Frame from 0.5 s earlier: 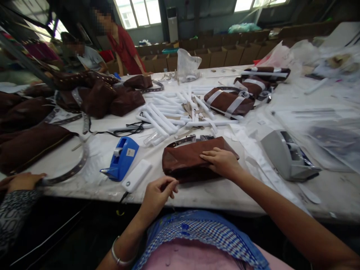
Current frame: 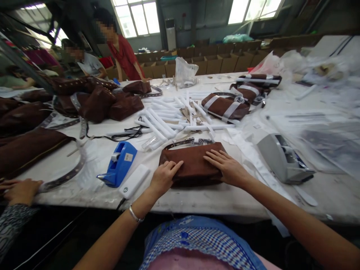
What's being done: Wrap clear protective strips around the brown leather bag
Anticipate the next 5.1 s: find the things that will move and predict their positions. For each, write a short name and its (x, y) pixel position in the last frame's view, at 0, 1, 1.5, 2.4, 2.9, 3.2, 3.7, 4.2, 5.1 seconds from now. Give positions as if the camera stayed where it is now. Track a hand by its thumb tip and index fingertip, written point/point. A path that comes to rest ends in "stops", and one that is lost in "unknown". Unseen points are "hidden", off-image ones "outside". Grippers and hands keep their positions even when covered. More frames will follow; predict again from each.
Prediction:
left hand: (176, 176)/(183, 161) (185, 183)/(197, 175) (196, 168)/(195, 154) (208, 162)/(205, 146) (210, 158)/(211, 145) (202, 159)/(199, 146) (181, 160)/(173, 150) (198, 168)/(199, 155) (196, 154)/(193, 138)
right hand: (211, 174)/(203, 157) (201, 168)/(199, 152) (200, 169)/(198, 153) (205, 160)/(199, 149) (209, 158)/(206, 147) (209, 157)/(203, 146) (208, 158)/(199, 149) (214, 145)/(224, 128) (199, 156)/(195, 147)

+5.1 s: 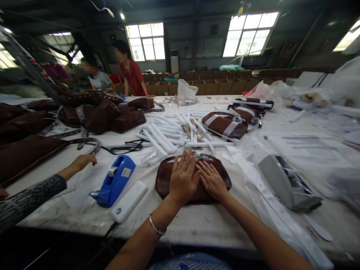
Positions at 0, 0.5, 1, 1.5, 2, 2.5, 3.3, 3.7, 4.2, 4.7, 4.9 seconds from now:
white foam tube: (209, 145) (209, 145) (209, 145) (209, 145) (202, 132) (211, 161) (203, 196) (200, 199) (197, 202) (193, 205) (193, 205)
clear protective strip: hidden hidden hidden hidden hidden hidden hidden hidden hidden (320, 262) (313, 265)

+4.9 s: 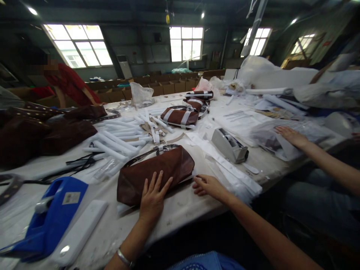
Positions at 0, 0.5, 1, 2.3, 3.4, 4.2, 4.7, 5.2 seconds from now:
brown leather bag: (157, 175) (156, 172) (156, 172) (164, 176) (157, 174) (146, 163) (147, 165) (158, 169)
white foam tube: (157, 194) (170, 185) (165, 188) (176, 195) (172, 185) (159, 166) (160, 170) (171, 181)
clear protective strip: (220, 176) (220, 176) (220, 176) (220, 176) (227, 177) (197, 195) (193, 209) (192, 203)
left hand: (158, 191)/(172, 178) (168, 192)/(170, 176) (154, 191)/(165, 177) (170, 194)/(170, 192) (156, 192)/(167, 174) (146, 177)/(144, 161) (148, 180)/(147, 163) (154, 189)/(164, 172)
right hand: (193, 175)/(195, 180) (188, 167)/(185, 173) (186, 170)/(185, 171) (182, 185)/(182, 180) (216, 176)/(216, 169) (193, 172)/(197, 160) (181, 183)/(178, 172) (194, 144)/(191, 142)

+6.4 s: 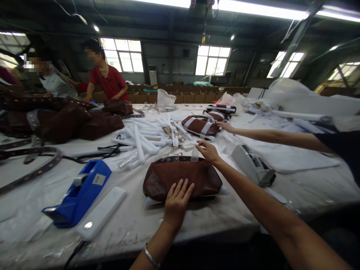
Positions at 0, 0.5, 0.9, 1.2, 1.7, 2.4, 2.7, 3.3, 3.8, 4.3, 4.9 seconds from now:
white foam tube: hidden hidden (188, 204) (189, 203) (191, 202) (196, 198) (193, 184) (193, 183) (193, 191) (192, 196) (192, 197)
clear protective strip: (196, 153) (203, 171) (204, 181) (204, 182) (204, 183) (206, 182) (203, 171) (202, 171) (205, 181) (207, 187) (206, 186)
left hand: (184, 193)/(194, 184) (183, 194)/(194, 184) (185, 197)/(195, 187) (193, 200)/(206, 191) (191, 200)/(205, 190) (195, 198)/(207, 189) (192, 184)/(202, 173) (191, 185)/(202, 172) (195, 191)/(205, 181) (197, 195)/(205, 187) (196, 195)/(206, 185)
right hand: (196, 147)/(196, 148) (207, 181)/(203, 174) (213, 198)/(202, 191) (211, 198)/(202, 193) (234, 230)/(228, 209) (236, 217)/(225, 212) (232, 210)/(234, 194) (220, 213)/(214, 206) (219, 223)/(210, 221) (224, 227)/(219, 216) (215, 207)/(207, 206)

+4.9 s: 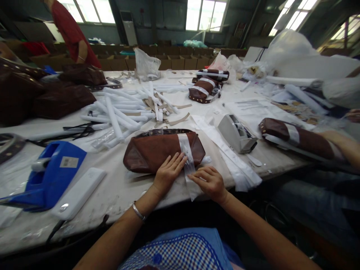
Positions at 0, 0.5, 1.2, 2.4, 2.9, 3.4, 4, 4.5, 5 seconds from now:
clear protective strip: (187, 158) (188, 155) (187, 154) (186, 150) stops
small piece of clear tape: hidden hidden hidden hidden hidden hidden (245, 132) (263, 135) (254, 151)
left hand: (178, 167)/(188, 158) (185, 170)/(189, 158) (182, 168)/(189, 159) (183, 167)/(187, 163) (180, 168)/(186, 163) stops
right hand: (195, 176)/(187, 176) (190, 173)/(186, 170) (197, 194)/(191, 186) (195, 164)/(187, 163) (185, 153)/(186, 152) (198, 145)/(198, 142) (243, 128)/(244, 132) (268, 138)/(266, 138) (258, 148)/(255, 151)

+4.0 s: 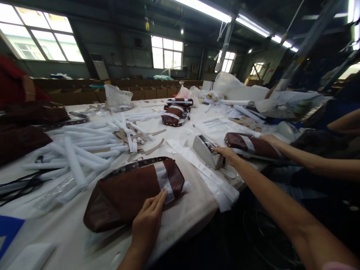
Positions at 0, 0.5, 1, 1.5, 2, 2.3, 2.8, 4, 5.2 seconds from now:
brown leather bag: (135, 193) (135, 192) (134, 192) (132, 195) (132, 192) (135, 192) (136, 192) (140, 191) (133, 186)
white foam tube: (143, 212) (144, 212) (145, 212) (140, 215) (144, 213) (146, 212) (149, 210) hidden (145, 194)
clear protective strip: (164, 181) (164, 181) (164, 181) (164, 181) (162, 181) (163, 181) (163, 181) (166, 189) (157, 170)
small piece of clear tape: (214, 149) (227, 151) (225, 166) (231, 173) (169, 184) (164, 189) (166, 189) hidden hidden
left hand: (157, 205)/(167, 190) (157, 205)/(167, 191) (157, 206)/(167, 191) (157, 206)/(167, 191) (159, 206)/(166, 192) (160, 205)/(165, 194) (162, 206)/(166, 202) (107, 233)/(124, 212) (104, 226)/(113, 204)
right hand: (212, 147)/(214, 150) (230, 154)/(230, 153) (227, 162)/(226, 166) (238, 174)/(229, 175) (171, 192)/(177, 188) (164, 187)/(168, 181) (162, 183)/(165, 178) (149, 177)/(146, 166) (155, 204)/(152, 200)

